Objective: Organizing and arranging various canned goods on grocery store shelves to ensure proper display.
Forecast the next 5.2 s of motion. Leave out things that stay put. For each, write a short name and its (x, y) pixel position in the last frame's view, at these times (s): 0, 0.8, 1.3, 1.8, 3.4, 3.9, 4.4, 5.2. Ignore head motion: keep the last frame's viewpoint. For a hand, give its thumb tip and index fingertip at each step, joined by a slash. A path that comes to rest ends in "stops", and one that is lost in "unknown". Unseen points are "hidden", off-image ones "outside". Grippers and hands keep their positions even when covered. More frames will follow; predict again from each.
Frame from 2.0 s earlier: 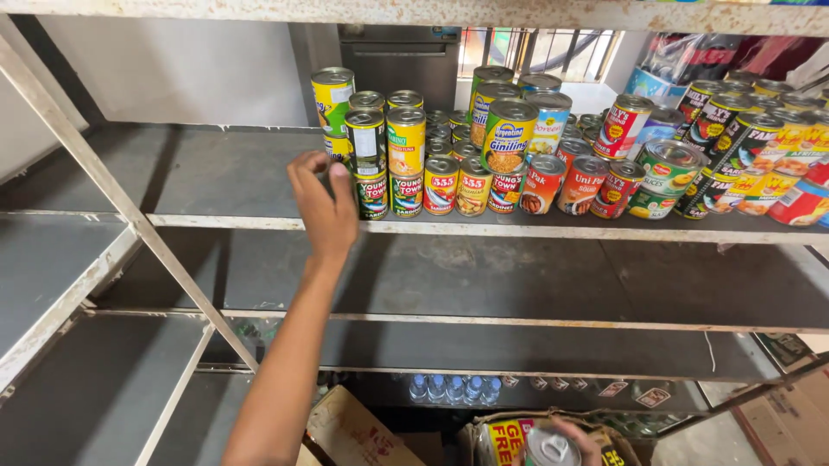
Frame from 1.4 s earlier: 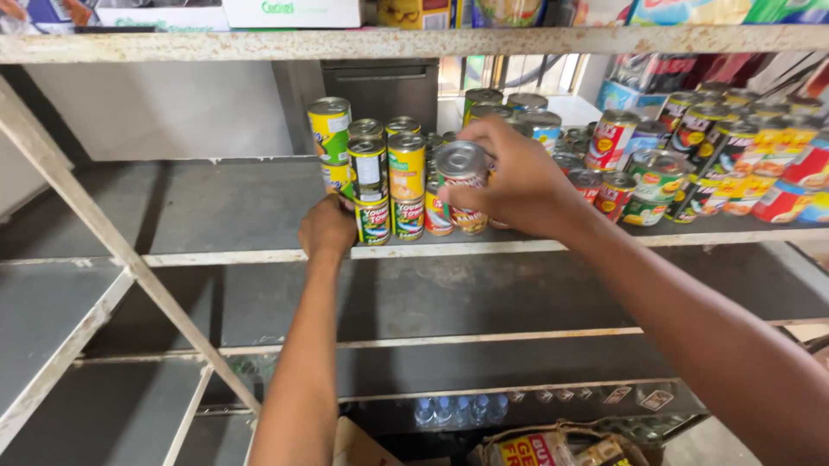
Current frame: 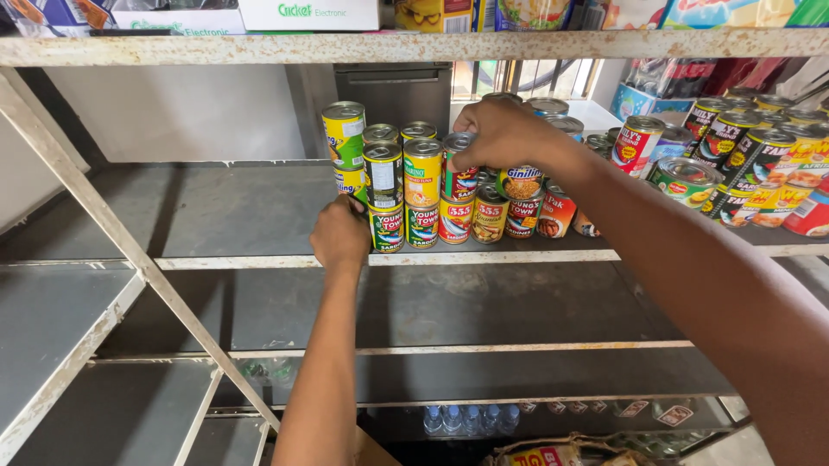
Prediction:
red Young's Town sardine can: (460, 168) (454, 153) (451, 152) (453, 153) (500, 176) stops
right hand: (455, 169)/(462, 131) (445, 146)/(457, 113) (443, 148)/(449, 117) (445, 145)/(452, 116) outside/(491, 459) outside outside unknown

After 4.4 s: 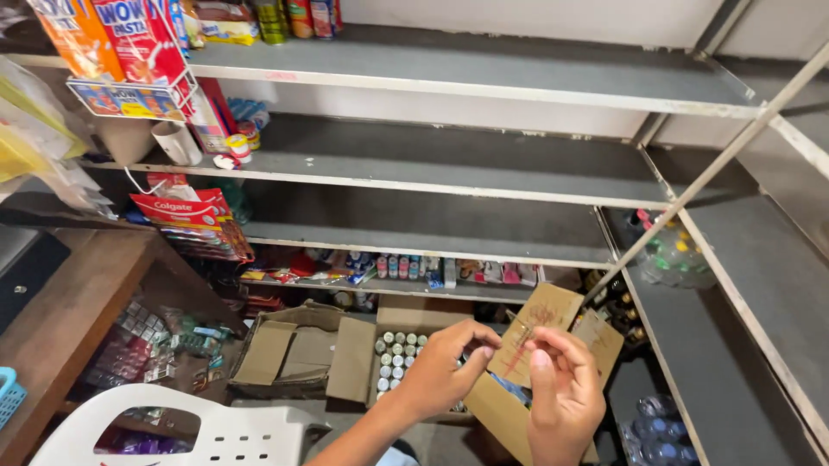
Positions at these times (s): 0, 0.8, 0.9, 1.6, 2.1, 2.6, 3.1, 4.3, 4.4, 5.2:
blue corned beef can: (324, 17) (324, 17) (324, 17) (324, 17) outside (298, 6) (367, 151) (655, 444) (679, 463) outside
olive green can: (272, 21) (272, 21) (272, 21) (272, 21) (268, 4) (243, 5) (338, 135) (630, 372) (658, 386) outside
left hand: (489, 350)/(493, 341) (273, 167)/(276, 161) (258, 126)/(259, 120) (288, 38)/outside (273, 24)/outside (254, 11)/(233, 8) (325, 118)/(344, 107) (648, 378)/(663, 346) (676, 395)/(691, 362) outside
right hand: (539, 354)/(548, 333) (332, 201)/(335, 185) (326, 186)/(329, 171) (311, 36)/outside (315, 10)/outside (295, 15)/(316, 0) (351, 138)/(393, 119) (662, 434)/(727, 435) (691, 452)/(755, 460) outside

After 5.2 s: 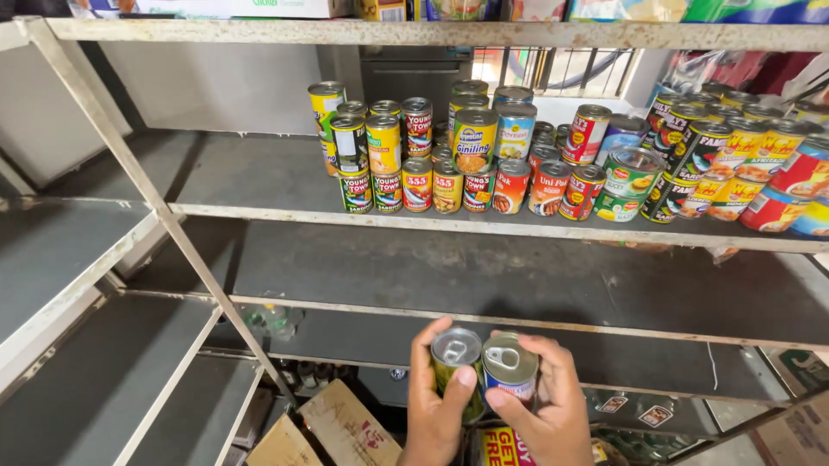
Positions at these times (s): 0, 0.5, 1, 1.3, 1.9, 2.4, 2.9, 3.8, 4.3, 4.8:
blue corned beef can: (509, 371) (469, 148) (433, 131) (433, 131) (433, 132) (433, 131) (426, 130) stops
olive green can: (457, 366) (432, 195) (433, 204) (433, 203) (430, 204) (435, 205) (471, 233) (582, 135) (565, 113) (563, 116)
left hand: (471, 364)/(449, 319) (452, 204)/(420, 174) (452, 211)/(431, 188) (452, 210)/(430, 188) (451, 208)/(428, 188) (452, 205)/(430, 185) (478, 227)/(469, 206) (528, 191)/(518, 194) stops
right hand: (494, 390)/(523, 338) (453, 150)/(481, 124) (416, 127)/(435, 109) (413, 126)/(435, 108) (420, 129)/(434, 105) (433, 131)/(431, 101) (483, 254)/(495, 202) (567, 155)/(602, 113) (556, 130)/(576, 94) (555, 119)/(575, 100)

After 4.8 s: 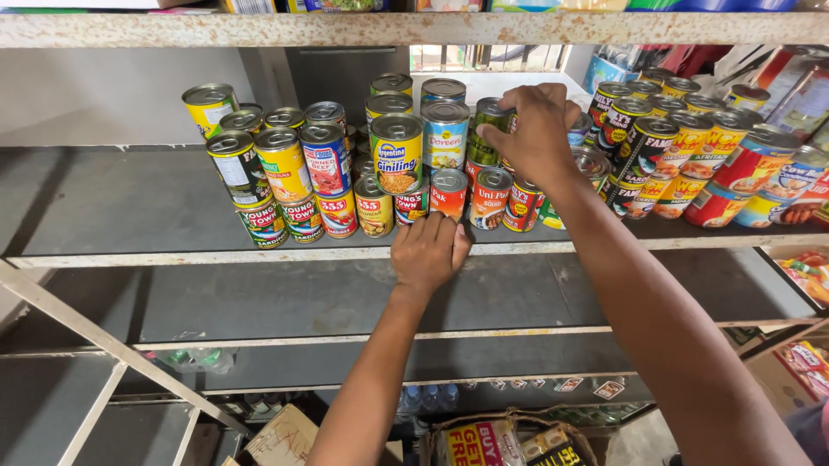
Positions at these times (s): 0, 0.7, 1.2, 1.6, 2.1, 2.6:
right hand: (481, 134)/(502, 109) (480, 129)/(502, 107) (481, 131)/(504, 106) (481, 137)/(503, 108) (525, 168)/(536, 160) (487, 226)/(512, 183)

